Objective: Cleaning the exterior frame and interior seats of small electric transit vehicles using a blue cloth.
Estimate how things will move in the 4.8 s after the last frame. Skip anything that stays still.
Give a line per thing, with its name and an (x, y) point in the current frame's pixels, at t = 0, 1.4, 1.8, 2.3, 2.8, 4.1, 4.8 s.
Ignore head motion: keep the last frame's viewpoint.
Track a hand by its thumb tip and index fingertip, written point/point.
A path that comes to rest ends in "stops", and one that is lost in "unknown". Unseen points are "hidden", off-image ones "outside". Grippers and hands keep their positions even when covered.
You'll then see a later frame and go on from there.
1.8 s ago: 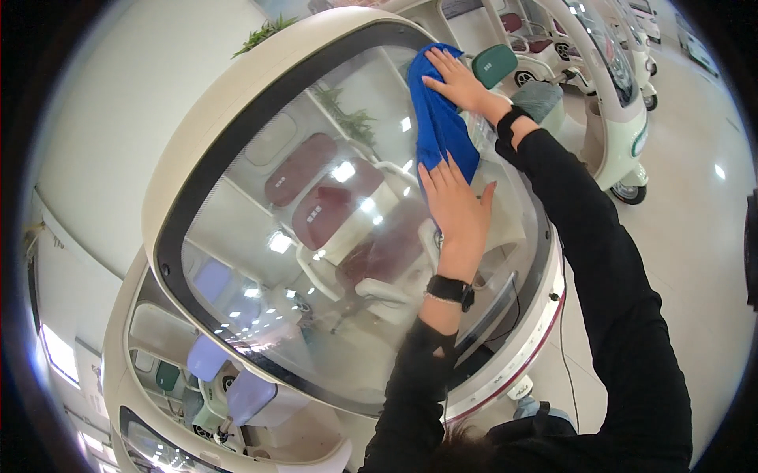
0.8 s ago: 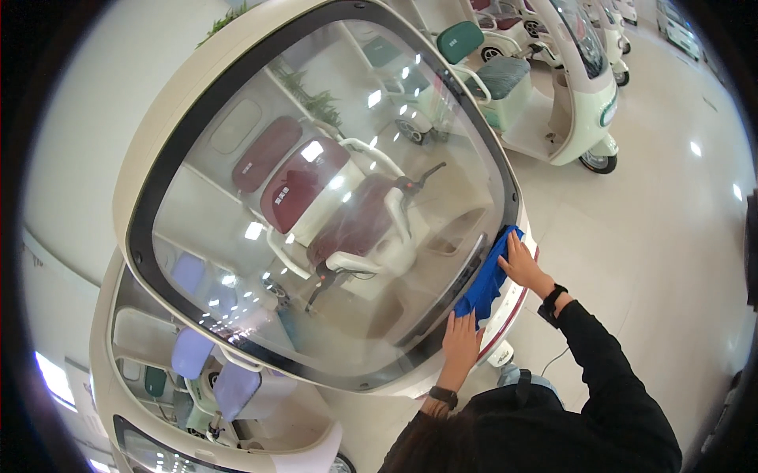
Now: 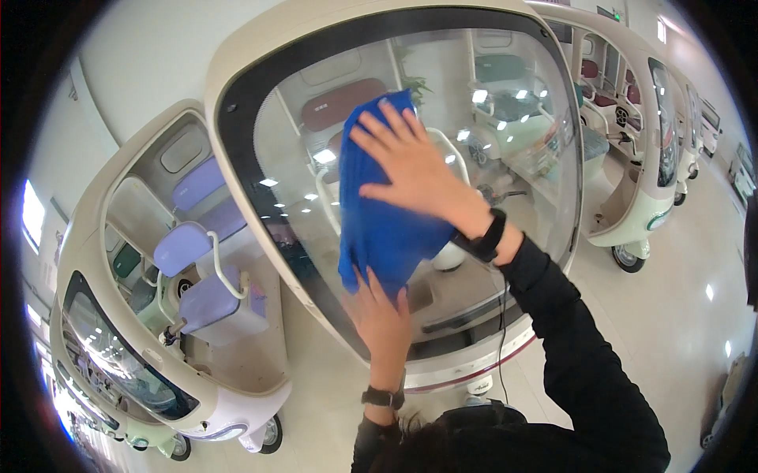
blue cleaning cloth: (385, 201) (485, 278) (472, 333) (362, 259) (362, 305) (345, 360) (223, 384)
left hand: (402, 290)/(369, 269) (461, 341)/(446, 320) (446, 382)/(433, 364) (367, 356)/(347, 335) (353, 374)/(338, 354) (318, 407)/(320, 394) (205, 395)/(203, 389)
right hand: (367, 190)/(358, 131) (508, 264)/(528, 226) (486, 330)/(507, 301) (360, 253)/(346, 205) (361, 306)/(356, 267) (361, 347)/(350, 335) (246, 387)/(239, 374)

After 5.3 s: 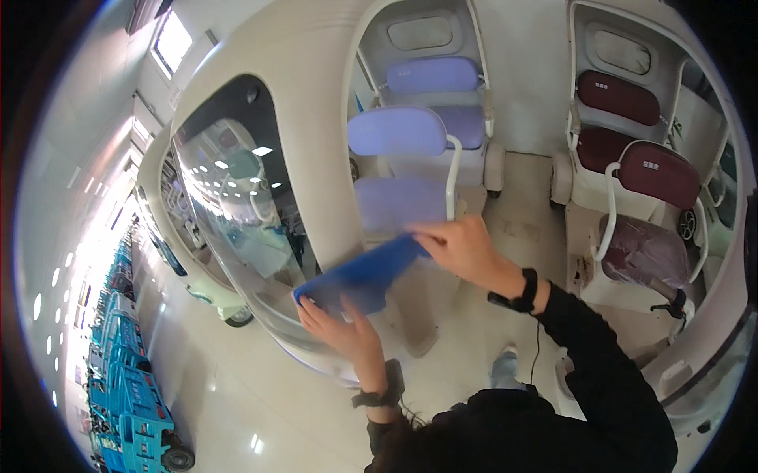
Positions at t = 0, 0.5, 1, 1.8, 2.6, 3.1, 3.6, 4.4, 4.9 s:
blue cleaning cloth: (361, 277) (317, 78) (342, 17) outside outside outside outside outside (469, 26)
left hand: (343, 297)/(304, 295) (312, 118)/(259, 141) (314, 3)/(270, 9) outside outside outside outside outside (465, 29)/(458, 29)
right hand: (423, 239)/(416, 226) (326, 72)/(321, 33) (360, 12)/outside outside outside outside outside (464, 2)/outside (473, 30)/(474, 18)

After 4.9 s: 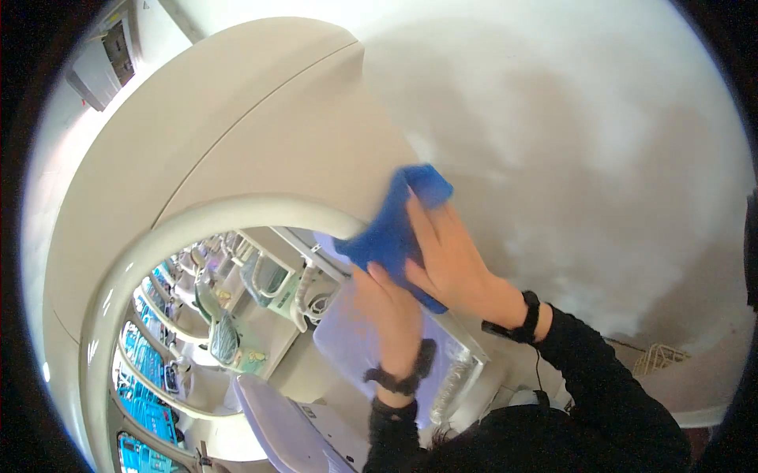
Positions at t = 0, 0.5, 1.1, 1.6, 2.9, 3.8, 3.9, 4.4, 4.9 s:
blue cleaning cloth: (393, 231) (462, 320) (493, 376) (454, 392) (451, 414) outside outside outside outside
left hand: (369, 262)/(350, 246) (451, 334)/(431, 326) (492, 389)/(485, 395) (459, 411)/(461, 419) (459, 420)/(465, 423) outside outside outside outside
right hand: (403, 265)/(410, 191) (463, 338)/(469, 299) (499, 374)/(479, 361) (451, 387)/(434, 381) (445, 417)/(442, 409) outside outside outside outside

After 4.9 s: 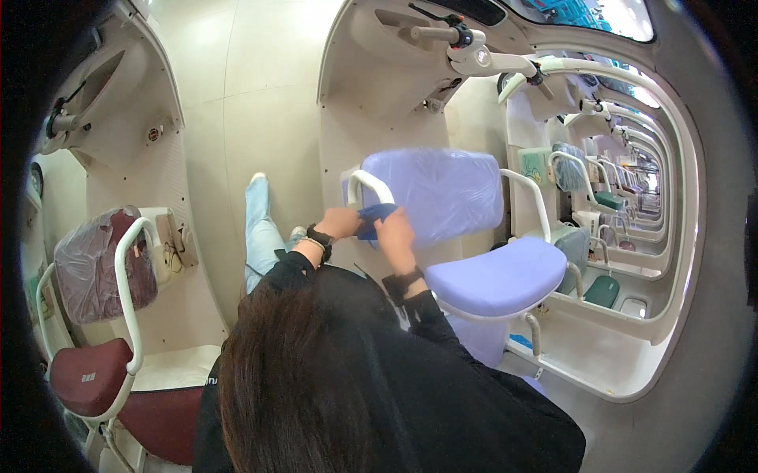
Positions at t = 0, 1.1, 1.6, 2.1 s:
blue cleaning cloth: (373, 220) (280, 63) outside outside
left hand: (361, 223)/(352, 226) (265, 72)/(260, 77) (226, 6)/(222, 5) outside
right hand: (377, 221)/(397, 216) (286, 67)/(294, 55) outside outside

